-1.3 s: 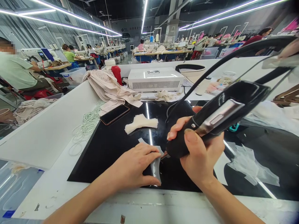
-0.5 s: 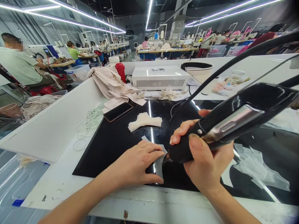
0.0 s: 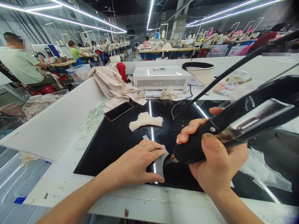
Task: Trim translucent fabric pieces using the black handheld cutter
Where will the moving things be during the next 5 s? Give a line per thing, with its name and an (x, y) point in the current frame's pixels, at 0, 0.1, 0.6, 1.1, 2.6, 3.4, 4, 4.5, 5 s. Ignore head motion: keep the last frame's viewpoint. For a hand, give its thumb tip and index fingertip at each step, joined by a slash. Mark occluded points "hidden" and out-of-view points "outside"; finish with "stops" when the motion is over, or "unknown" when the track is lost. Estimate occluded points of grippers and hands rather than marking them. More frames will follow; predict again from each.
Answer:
black handheld cutter: (238, 123) (239, 124) (237, 130) (238, 130) (258, 114) (253, 113) (250, 117) (263, 125) (258, 117)
translucent fabric piece: (160, 159) (160, 159) (161, 159) (161, 159) (172, 167) (169, 164) (169, 166) (171, 164) (171, 160)
left hand: (164, 186)/(168, 156) (165, 185)/(169, 155) (165, 185)/(172, 155) (164, 186)/(171, 154) (166, 163)/(169, 163) (167, 167)/(172, 159) (167, 170)/(174, 162) (166, 170)/(174, 163) (168, 168)/(175, 160)
right hand: (199, 131)/(212, 112) (200, 132)/(211, 113) (198, 140)/(207, 118) (197, 140)/(208, 119) (211, 123)/(224, 108) (206, 124)/(218, 111) (205, 131)/(216, 113) (212, 136)/(224, 118) (207, 129)/(223, 116)

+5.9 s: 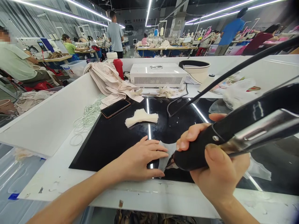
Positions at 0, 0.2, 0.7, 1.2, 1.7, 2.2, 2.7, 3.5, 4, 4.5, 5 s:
black handheld cutter: (241, 128) (238, 128) (265, 112) (252, 108) (248, 110) (249, 105) (250, 106) (248, 108) (252, 105) (243, 114) (244, 121)
translucent fabric piece: (167, 153) (167, 153) (164, 156) (163, 158) (162, 157) (162, 157) (162, 157) (159, 157) (158, 158) (158, 163) (160, 162)
left hand: (163, 179)/(171, 159) (163, 178)/(172, 160) (169, 174)/(170, 158) (164, 171)/(170, 158) (164, 171)/(170, 161) (163, 171)/(170, 162) (163, 170)/(170, 161) (152, 146)/(153, 144) (152, 149)/(153, 150) (158, 163)/(160, 159) (161, 166)/(163, 159)
right hand: (201, 140)/(211, 119) (195, 141)/(206, 122) (215, 119)/(228, 112) (203, 120)/(208, 114) (200, 122)/(210, 116) (207, 114)/(221, 104) (208, 115)/(222, 103) (206, 115)/(216, 112) (206, 117)/(215, 114) (194, 128)/(199, 121) (198, 139)/(202, 128)

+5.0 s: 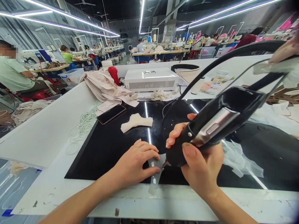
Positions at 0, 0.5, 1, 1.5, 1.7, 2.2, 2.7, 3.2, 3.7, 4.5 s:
black handheld cutter: (215, 124) (214, 125) (224, 120) (221, 120) (218, 120) (234, 107) stops
translucent fabric piece: (157, 166) (158, 167) (159, 165) (160, 165) (159, 165) (158, 159) (146, 148) (139, 120) stops
left hand: (158, 170)/(160, 163) (158, 170)/(160, 162) (158, 169)/(160, 163) (156, 164)/(159, 156) (151, 156)/(151, 154) (152, 152)/(151, 155) (146, 137)/(144, 138) (134, 119)/(135, 115) (134, 118)/(135, 117) (137, 124)/(135, 120)
right hand: (183, 142)/(189, 131) (182, 139)/(188, 131) (191, 132)/(198, 120) (188, 132)/(195, 126) (187, 132)/(194, 126) unknown

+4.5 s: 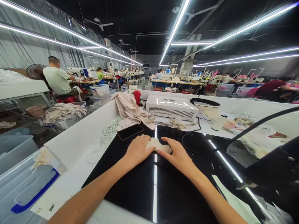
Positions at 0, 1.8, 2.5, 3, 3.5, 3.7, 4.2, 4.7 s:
left hand: (152, 147)/(150, 142) (153, 149)/(153, 140) (194, 208)/(204, 207) (191, 197)/(200, 200) (190, 197)/(202, 196) (191, 197)/(203, 197) (195, 200)/(209, 200) (201, 207)/(215, 208)

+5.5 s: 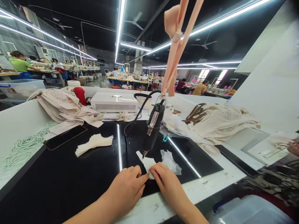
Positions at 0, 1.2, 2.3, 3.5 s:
translucent fabric piece: (149, 164) (167, 140) (112, 179) (114, 182)
left hand: (141, 183)/(149, 180) (146, 184)/(151, 173) (113, 170)/(107, 173) (119, 171)/(115, 179)
right hand: (153, 168)/(150, 177) (181, 131)/(171, 137) (129, 179)/(128, 185) (125, 179)/(125, 183)

